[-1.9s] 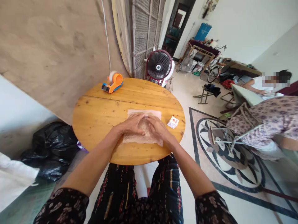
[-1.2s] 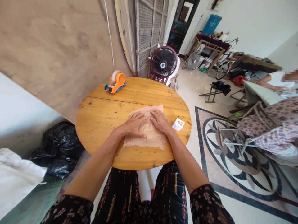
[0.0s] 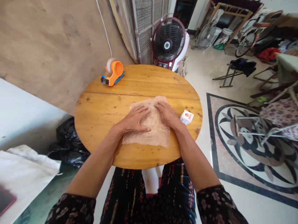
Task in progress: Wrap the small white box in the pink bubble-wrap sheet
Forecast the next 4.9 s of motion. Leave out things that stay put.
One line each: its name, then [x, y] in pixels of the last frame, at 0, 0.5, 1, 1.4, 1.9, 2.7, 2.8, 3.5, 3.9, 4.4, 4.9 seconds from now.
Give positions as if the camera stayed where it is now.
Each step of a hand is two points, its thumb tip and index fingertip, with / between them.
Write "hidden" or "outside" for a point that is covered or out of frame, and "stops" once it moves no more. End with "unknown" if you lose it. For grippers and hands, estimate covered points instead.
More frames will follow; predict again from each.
left hand: [149, 131]/[150, 112] [149, 131]/[150, 112] [149, 131]/[150, 114] [148, 132]/[149, 112] [147, 132]/[149, 113] [147, 132]/[149, 115] [147, 132]/[149, 113] [147, 131]/[148, 111] [146, 129]/[147, 112] [146, 129]/[148, 113] [146, 126]/[148, 115]
right hand: [159, 111]/[153, 105] [160, 110]/[153, 106] [152, 122]/[153, 105] [154, 121]/[154, 107] [155, 128]/[156, 114] [155, 128]/[153, 125] [152, 126]/[148, 121] [152, 114]/[151, 107] [153, 129]/[153, 110] [156, 119]/[154, 108] [155, 128]/[153, 112]

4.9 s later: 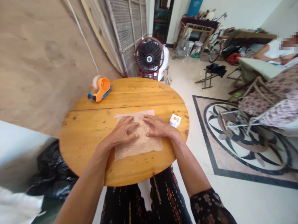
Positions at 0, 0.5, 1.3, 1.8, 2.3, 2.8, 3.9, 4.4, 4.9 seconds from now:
small white box with red logo: [175, 121] [175, 121] [175, 121] [173, 120] [144, 137] [138, 128] stops
left hand: [137, 135]/[138, 124] [138, 136]/[138, 121] [138, 141]/[139, 121] [137, 142]/[138, 120] [137, 140]/[137, 119] [136, 142]/[137, 120] [136, 143]/[135, 117] [136, 139]/[137, 118] [135, 136]/[138, 120]
right hand: [147, 136]/[143, 120] [147, 136]/[143, 119] [151, 135]/[147, 123] [174, 126]/[173, 114] [148, 144]/[139, 130] [141, 134]/[131, 123] [139, 135]/[131, 121] [138, 135]/[132, 123] [141, 138]/[135, 126]

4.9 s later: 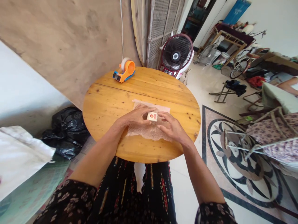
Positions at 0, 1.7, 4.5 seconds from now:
pink bubble-wrap sheet: [149, 123] [149, 123] [148, 114]
right hand: [158, 127]/[156, 114] [159, 130]/[158, 131] [157, 118]/[156, 119]

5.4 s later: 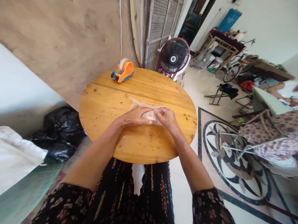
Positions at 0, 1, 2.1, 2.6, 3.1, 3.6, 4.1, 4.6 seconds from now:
left hand: [151, 122]/[157, 111] [147, 112]/[148, 113] stops
right hand: [156, 112]/[156, 115] [158, 111]/[157, 115] [162, 111]/[161, 110] [161, 113]/[158, 111] [160, 116]/[155, 110] [157, 114]/[153, 111] [157, 111]/[155, 110] [154, 114]/[153, 112]

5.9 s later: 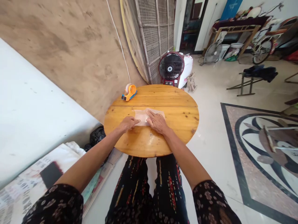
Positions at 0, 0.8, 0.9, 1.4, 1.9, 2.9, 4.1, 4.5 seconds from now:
right hand: [147, 119]/[147, 111] [148, 120]/[147, 112] [148, 120]/[147, 112] [148, 120]/[147, 113] [148, 119]/[147, 113] [148, 119]/[146, 114] [150, 117]/[146, 112] [151, 112]/[149, 106]

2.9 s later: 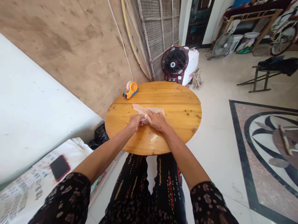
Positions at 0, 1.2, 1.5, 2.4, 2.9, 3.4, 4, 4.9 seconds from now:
left hand: [145, 116]/[143, 116] [145, 116]/[144, 117] [145, 116]/[144, 117] [145, 117]/[145, 118] [144, 116]/[146, 119] [146, 118]/[147, 120] [146, 118]/[147, 120] [145, 118]/[150, 117]
right hand: [147, 117]/[145, 112] [148, 115]/[145, 110] [150, 110]/[148, 103] [150, 103]/[152, 105] [151, 103]/[152, 105] [151, 103]/[152, 105] [154, 101]/[156, 103] [154, 115]/[160, 108]

